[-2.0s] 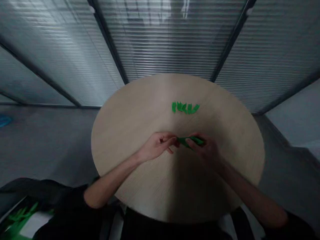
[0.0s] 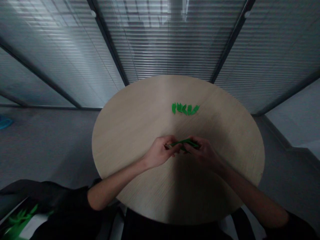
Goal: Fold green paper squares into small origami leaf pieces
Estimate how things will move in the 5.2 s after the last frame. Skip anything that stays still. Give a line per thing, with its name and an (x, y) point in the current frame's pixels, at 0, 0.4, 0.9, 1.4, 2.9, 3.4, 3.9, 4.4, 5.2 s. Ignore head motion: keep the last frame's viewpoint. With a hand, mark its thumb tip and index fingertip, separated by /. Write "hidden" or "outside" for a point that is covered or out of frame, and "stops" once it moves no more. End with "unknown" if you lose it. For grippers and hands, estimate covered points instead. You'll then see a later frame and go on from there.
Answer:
green folded origami paper: (186, 143) (188, 142) (185, 143) (182, 142) (178, 145) (176, 146) (176, 146) (174, 146) (174, 147)
left hand: (182, 145)/(180, 149) (182, 143)/(183, 149) (182, 146)/(183, 141) (180, 146)/(181, 141) (180, 148)/(182, 142) (180, 151)/(179, 142) (180, 150)/(180, 143) (179, 148)/(180, 142) (179, 148)/(182, 140)
right hand: (182, 144)/(183, 148) (184, 143)/(184, 146) (182, 146)/(181, 145) (183, 147)/(181, 140) (186, 144)/(187, 142) (185, 146)/(186, 144) (186, 145)/(186, 145) (185, 144)/(185, 146) (185, 146)/(184, 143)

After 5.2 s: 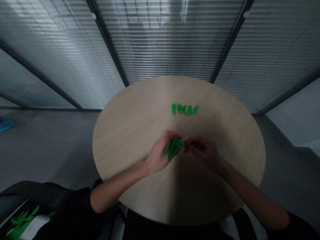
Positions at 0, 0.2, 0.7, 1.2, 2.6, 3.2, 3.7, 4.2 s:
green folded origami paper: (174, 147) (174, 147) (175, 145) (173, 145) (171, 146) (168, 145) stops
left hand: (179, 148)/(182, 141) (181, 151)/(180, 141) (178, 150)/(178, 137) (176, 149)/(181, 143) (183, 150)/(179, 146) (181, 146)/(174, 146) stops

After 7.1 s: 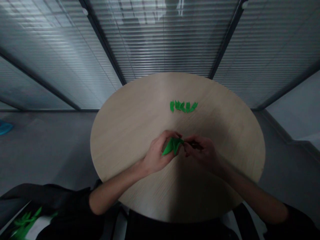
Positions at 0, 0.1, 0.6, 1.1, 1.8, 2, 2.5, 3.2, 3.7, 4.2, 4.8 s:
green folded origami paper: (173, 145) (173, 145) (172, 146) (174, 148) (177, 149) (177, 149) (177, 148) (178, 148) (180, 147) (179, 146) (180, 142)
left hand: (177, 147)/(178, 140) (178, 147)/(177, 138) (178, 146)/(178, 143) (177, 151)/(179, 145) (178, 152)/(180, 145) (178, 153)/(180, 145) (177, 153)/(182, 144) (178, 153)/(183, 144) (179, 153)/(182, 143) (180, 153)/(182, 142) (178, 141)/(177, 139)
right hand: (182, 144)/(181, 146) (182, 145)/(182, 147) (181, 146)/(180, 149) (181, 146)/(180, 150) (181, 147)/(181, 151) (181, 147)/(181, 151) (180, 147)/(182, 151) (180, 148)/(181, 150) (180, 146)/(180, 150) (182, 145)/(179, 147) (186, 139)/(180, 133)

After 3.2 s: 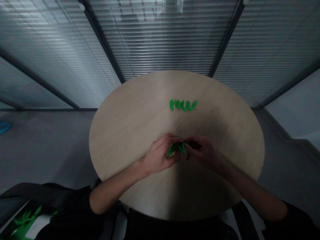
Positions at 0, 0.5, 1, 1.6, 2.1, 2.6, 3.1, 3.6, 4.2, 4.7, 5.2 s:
green folded origami paper: (178, 147) (180, 146) (178, 144) (180, 141) stops
left hand: (177, 152)/(183, 142) (178, 152)/(182, 142) (180, 152)/(182, 141) (178, 140)/(176, 138) (178, 141)/(174, 137) (176, 141)/(176, 139) (181, 149)/(179, 145) (177, 145)/(172, 139) (177, 141)/(173, 141) (177, 141)/(173, 140) (178, 145)/(178, 142)
right hand: (179, 146)/(181, 149) (179, 145)/(179, 149) (181, 143)/(179, 145) (186, 137)/(179, 131) (184, 145)/(180, 139) (183, 144)/(181, 139) (184, 143)/(182, 139) (182, 146)/(181, 141) (186, 145)/(183, 137) (183, 149)/(181, 137) (181, 149)/(179, 139)

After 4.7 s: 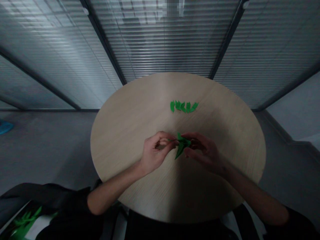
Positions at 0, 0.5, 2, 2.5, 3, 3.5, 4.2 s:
left hand: (177, 143)/(173, 141) (178, 146)/(179, 144) (176, 144)/(180, 145) (178, 144)/(180, 144) (178, 144)/(179, 145) (177, 142)/(177, 140) (177, 142)/(177, 132)
right hand: (184, 150)/(181, 139) (182, 151)/(180, 140) (184, 146)/(182, 146) (185, 146)/(183, 147) (185, 144)/(185, 148) (184, 141)/(182, 142) (183, 147)/(181, 136)

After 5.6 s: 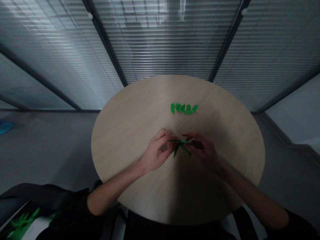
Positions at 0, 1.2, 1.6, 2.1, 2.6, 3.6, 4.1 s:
left hand: (175, 142)/(179, 142) (179, 149)/(178, 145) (178, 147)/(177, 147) (179, 149)/(175, 149) (180, 149)/(176, 147) (183, 145)/(185, 143) (182, 145)/(177, 144)
right hand: (185, 145)/(181, 137) (186, 147)/(183, 146) (185, 147)/(183, 146) (185, 146)/(185, 146) (187, 145)/(188, 146) (188, 144)/(189, 146) (188, 143)/(190, 145)

